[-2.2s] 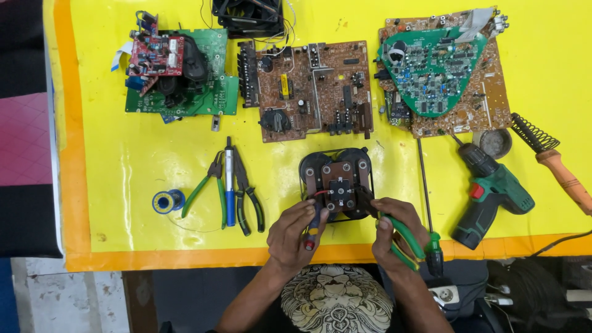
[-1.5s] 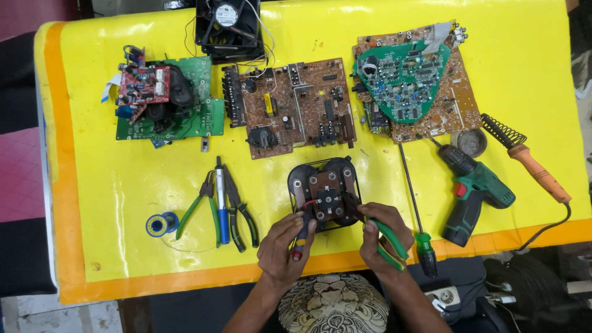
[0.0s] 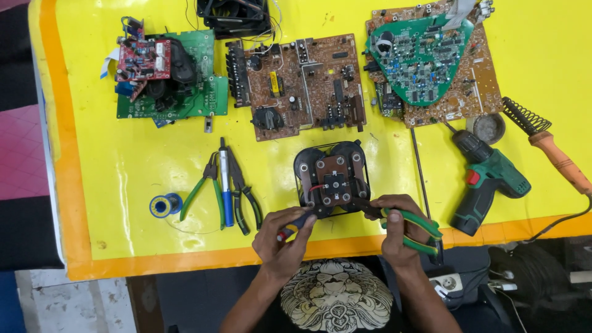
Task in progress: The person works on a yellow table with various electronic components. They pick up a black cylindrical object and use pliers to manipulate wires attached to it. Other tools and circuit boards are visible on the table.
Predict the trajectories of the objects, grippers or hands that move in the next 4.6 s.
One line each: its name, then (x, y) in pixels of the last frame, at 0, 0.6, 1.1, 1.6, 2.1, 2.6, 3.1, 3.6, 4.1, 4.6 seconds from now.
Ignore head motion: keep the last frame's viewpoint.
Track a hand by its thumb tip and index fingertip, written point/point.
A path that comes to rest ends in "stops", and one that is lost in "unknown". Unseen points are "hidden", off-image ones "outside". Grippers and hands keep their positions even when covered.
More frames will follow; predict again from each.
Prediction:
green and yellow handled pliers: (400, 222) (397, 222) (398, 220) (394, 218) (396, 220) (398, 221) (397, 217) (399, 216) (398, 212) (389, 215)
blue screwdriver with red cap: (295, 226) (290, 228) (292, 227) (290, 224) (284, 213) (284, 212) (288, 219) (291, 222) (291, 229) (291, 223)
left hand: (315, 219)/(300, 215) (306, 221)/(290, 217) (308, 221)/(292, 217) (304, 219)/(285, 212) (296, 217)/(285, 193) (297, 216)/(295, 203) (300, 218)/(293, 209) (300, 222)/(294, 212) (302, 226)/(295, 217) (301, 220)/(292, 211)

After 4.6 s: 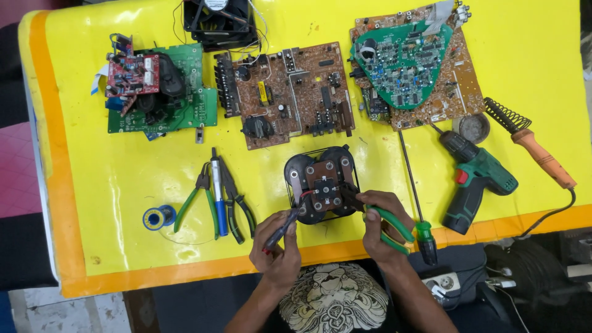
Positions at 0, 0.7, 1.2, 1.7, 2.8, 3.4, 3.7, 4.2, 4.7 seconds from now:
green and yellow handled pliers: (378, 218) (384, 224) (387, 209) (387, 206) (385, 224) (387, 222) (376, 220) (379, 215) (373, 218)
left hand: (293, 227)/(283, 219) (297, 228)/(288, 220) (288, 225)/(280, 216) (289, 223)/(282, 214) (297, 232)/(287, 223) (295, 232)/(286, 223) (291, 227)/(282, 219) (295, 221)/(283, 214) (299, 216)/(289, 210)
right hand: (370, 211)/(364, 198) (377, 214)/(371, 205) (386, 199)/(371, 194) (383, 196)/(369, 192) (377, 215)/(369, 205) (381, 211)/(370, 203) (368, 211)/(365, 200) (369, 206)/(362, 197) (364, 210)/(361, 198)

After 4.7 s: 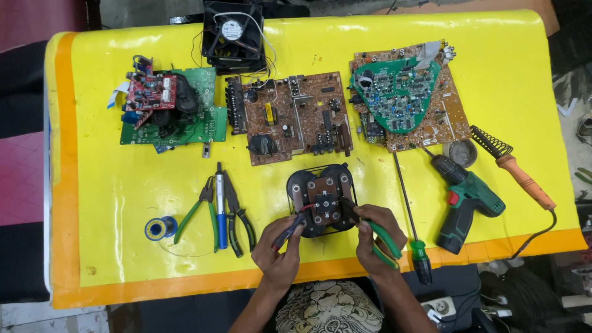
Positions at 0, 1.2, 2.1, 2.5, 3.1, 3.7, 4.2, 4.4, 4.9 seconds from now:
green and yellow handled pliers: (372, 231) (366, 235) (392, 223) (381, 202) (377, 201) (373, 198) (376, 200) stops
blue screwdriver with red cap: (290, 230) (289, 231) (270, 233) (278, 210) (278, 209) (275, 203) stops
left hand: (302, 228)/(292, 221) (302, 228)/(292, 221) (283, 229)/(272, 221) (289, 208)/(285, 200) (290, 209)/(286, 200) (287, 203)/(285, 196) stops
right hand: (364, 223)/(360, 212) (358, 230)/(358, 217) (389, 217)/(381, 206) (378, 192)/(363, 193) (373, 190)/(359, 192) (370, 187)/(358, 187) (374, 186)/(359, 188) stops

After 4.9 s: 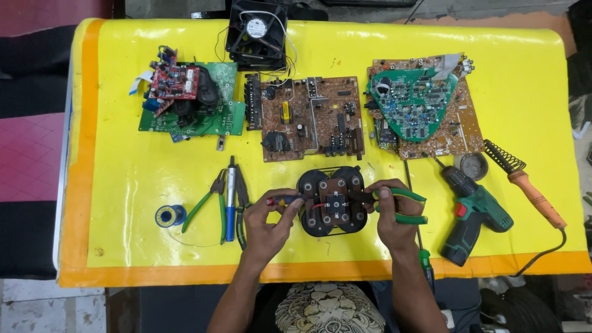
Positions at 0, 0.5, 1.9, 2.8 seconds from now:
blue screwdriver with red cap: (287, 200) (285, 200) (285, 213) (296, 213)
left hand: (298, 200)/(297, 194) (297, 199)/(296, 191) (297, 207)/(293, 200) (309, 207)/(303, 200)
right hand: (388, 188)/(370, 190) (387, 186)/(369, 188) (389, 201)/(373, 197) (376, 192)/(362, 189)

